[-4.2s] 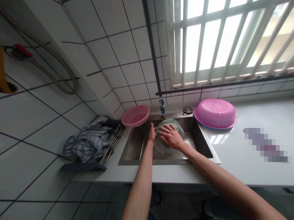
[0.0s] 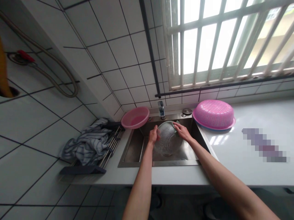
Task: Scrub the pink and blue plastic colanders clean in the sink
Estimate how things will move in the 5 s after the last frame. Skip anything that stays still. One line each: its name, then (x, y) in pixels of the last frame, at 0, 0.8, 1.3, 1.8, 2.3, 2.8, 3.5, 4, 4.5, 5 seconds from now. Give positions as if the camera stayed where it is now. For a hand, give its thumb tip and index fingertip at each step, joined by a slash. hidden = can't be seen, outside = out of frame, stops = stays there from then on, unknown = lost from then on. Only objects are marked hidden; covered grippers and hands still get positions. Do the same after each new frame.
green dishcloth: (175, 127) (169, 126) (172, 130) (166, 132) (174, 129) (167, 129) (167, 130) (161, 133) (167, 129) (171, 127)
right hand: (174, 126)/(171, 123) (172, 127)/(168, 123) (173, 126)/(170, 122) (164, 135)/(159, 130) (175, 124)/(172, 122) (163, 137)/(157, 133) (164, 138)/(158, 135) (163, 137)/(159, 131) (166, 132)/(163, 128) (171, 127)/(169, 123)

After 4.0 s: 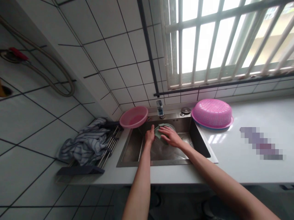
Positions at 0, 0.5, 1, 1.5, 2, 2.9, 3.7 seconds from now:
translucent white plastic colander: (164, 139) (165, 139) (163, 136) (166, 136) (164, 141) (165, 137) (162, 133)
green dishcloth: (160, 133) (166, 129) (170, 126) (169, 125) (165, 132) (169, 124) (174, 125)
right hand: (162, 136)/(158, 130) (165, 132)/(162, 127) (170, 126)/(168, 122) (172, 126)/(169, 124) (159, 142)/(154, 139) (171, 125)/(167, 121) (163, 131)/(165, 119)

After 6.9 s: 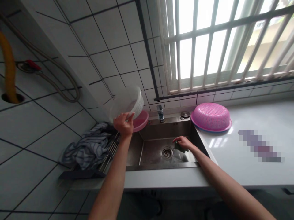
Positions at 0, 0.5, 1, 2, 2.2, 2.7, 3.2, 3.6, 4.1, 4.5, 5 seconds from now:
translucent white plastic colander: (127, 105) (135, 121) stops
green dishcloth: (182, 140) (179, 149) (184, 149) (206, 126) (214, 128) (224, 129) (197, 136) (184, 140) (185, 142) (183, 140) (179, 132)
pink plastic colander: (211, 117) (211, 117) (211, 117) (212, 116) (220, 109) (206, 103) (173, 143) (167, 140) stops
left hand: (134, 113)/(131, 116) (145, 124)/(138, 124) (142, 127)/(140, 127) (159, 137)/(160, 138) (159, 137)/(161, 138) (158, 134)/(157, 132) (149, 134)/(150, 133) (155, 120)/(152, 113) (160, 109)/(162, 105) (162, 135)/(158, 126) (161, 136)/(160, 127)

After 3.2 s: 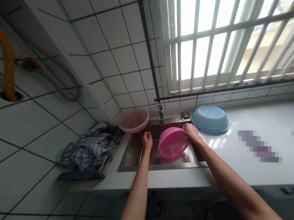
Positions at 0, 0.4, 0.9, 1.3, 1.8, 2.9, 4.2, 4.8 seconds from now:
green dishcloth: (198, 136) (184, 140) (186, 142) (183, 140) (179, 132) hidden hidden hidden
pink plastic colander: (174, 143) (168, 140) (168, 139) (168, 140) (166, 138) (166, 141) (167, 141) (168, 142)
left hand: (150, 134)/(151, 133) (156, 120)/(153, 113) (161, 109)/(163, 105) (163, 135)/(158, 126) (162, 136)/(160, 127) (158, 137)/(159, 128) (163, 114)/(163, 106) (167, 134)/(159, 120)
right hand: (183, 130)/(184, 130) (179, 133)/(180, 134) (179, 133)/(181, 133) (178, 133)/(178, 132) (177, 132)/(177, 132) (179, 134)/(179, 134) (177, 130)/(177, 129) (179, 130)/(179, 130)

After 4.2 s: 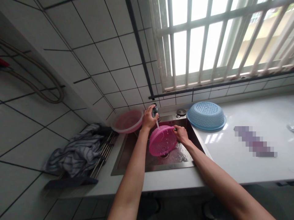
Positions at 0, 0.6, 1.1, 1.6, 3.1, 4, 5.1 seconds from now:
green dishcloth: hidden hidden (176, 129) (173, 133) (174, 141) (171, 126) (161, 143)
pink plastic colander: (163, 141) (164, 142) (167, 145) (165, 140) (163, 142) (169, 140) (173, 141)
left hand: (157, 114)/(157, 105) (161, 135)/(153, 120) unknown
right hand: (173, 129)/(172, 128) (174, 129)/(174, 129) (174, 131)/(174, 127) (172, 137)/(170, 125) (166, 136)/(168, 137) (175, 121)/(173, 124) (160, 130)/(158, 131)

